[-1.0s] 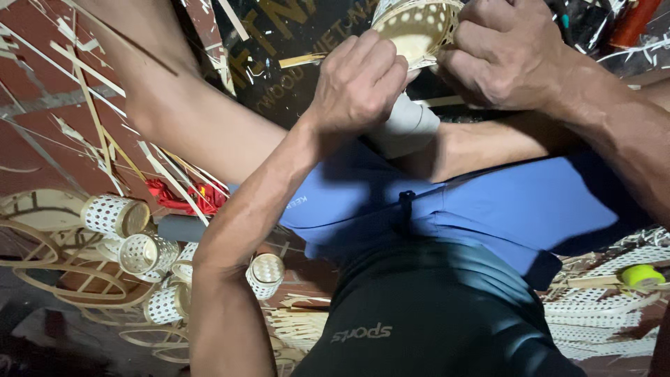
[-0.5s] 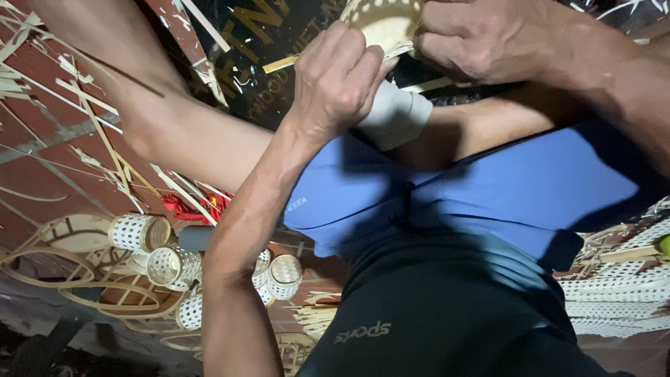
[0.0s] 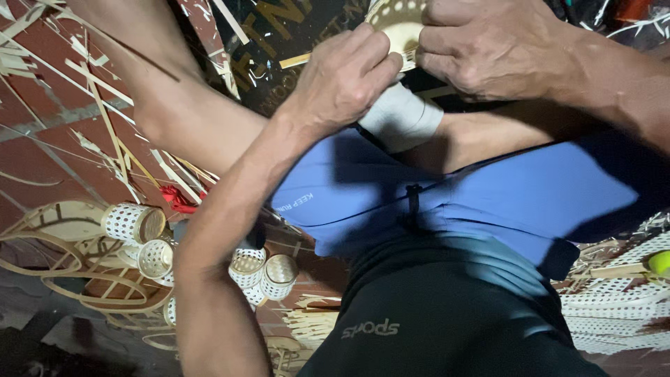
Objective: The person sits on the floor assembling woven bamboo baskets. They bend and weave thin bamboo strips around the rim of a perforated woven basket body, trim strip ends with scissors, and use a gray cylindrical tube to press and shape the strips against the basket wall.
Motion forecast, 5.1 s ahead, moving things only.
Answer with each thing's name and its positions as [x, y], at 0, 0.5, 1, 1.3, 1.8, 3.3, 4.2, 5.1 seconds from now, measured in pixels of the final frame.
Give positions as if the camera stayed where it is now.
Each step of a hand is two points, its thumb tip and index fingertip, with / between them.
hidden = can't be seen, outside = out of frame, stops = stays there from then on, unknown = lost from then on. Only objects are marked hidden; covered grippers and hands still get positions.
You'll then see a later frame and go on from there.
small woven bamboo basket: [402, 27] [408, 19] [426, 23] [418, 11] [416, 27] [413, 11] [418, 65] [420, 56]
left hand: [390, 76]/[390, 64] [389, 72]/[393, 61] [371, 66]/[368, 51] [406, 83]/[402, 67] outside outside [401, 61]/[389, 36] [385, 75]/[382, 38]
right hand: [447, 66]/[433, 50] [444, 68]/[428, 51] [439, 89]/[438, 76] [465, 27]/[456, 11] outside outside [441, 65]/[453, 47] [456, 33]/[467, 28]

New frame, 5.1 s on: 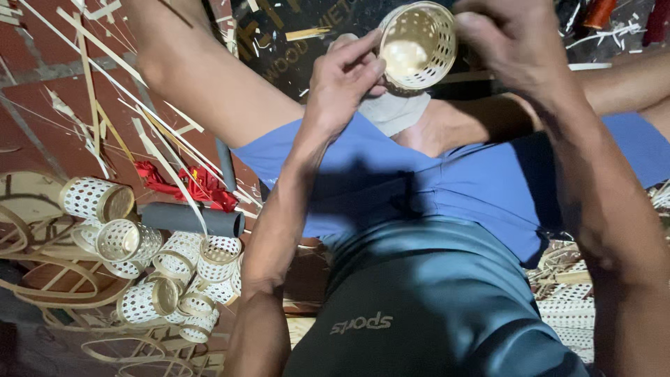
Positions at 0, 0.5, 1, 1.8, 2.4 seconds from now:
small woven bamboo basket: [417, 47] [423, 54] [418, 65] [409, 56] [413, 55]
left hand: [383, 63]/[383, 30] [396, 67]/[385, 40] [416, 35]/[408, 21] [390, 48]/[384, 18] [402, 56]/[404, 27]
right hand: [450, 27]/[460, 24] [458, 43]/[457, 24] [450, 69]/[456, 44] [450, 49]/[450, 38] [437, 44]/[446, 33]

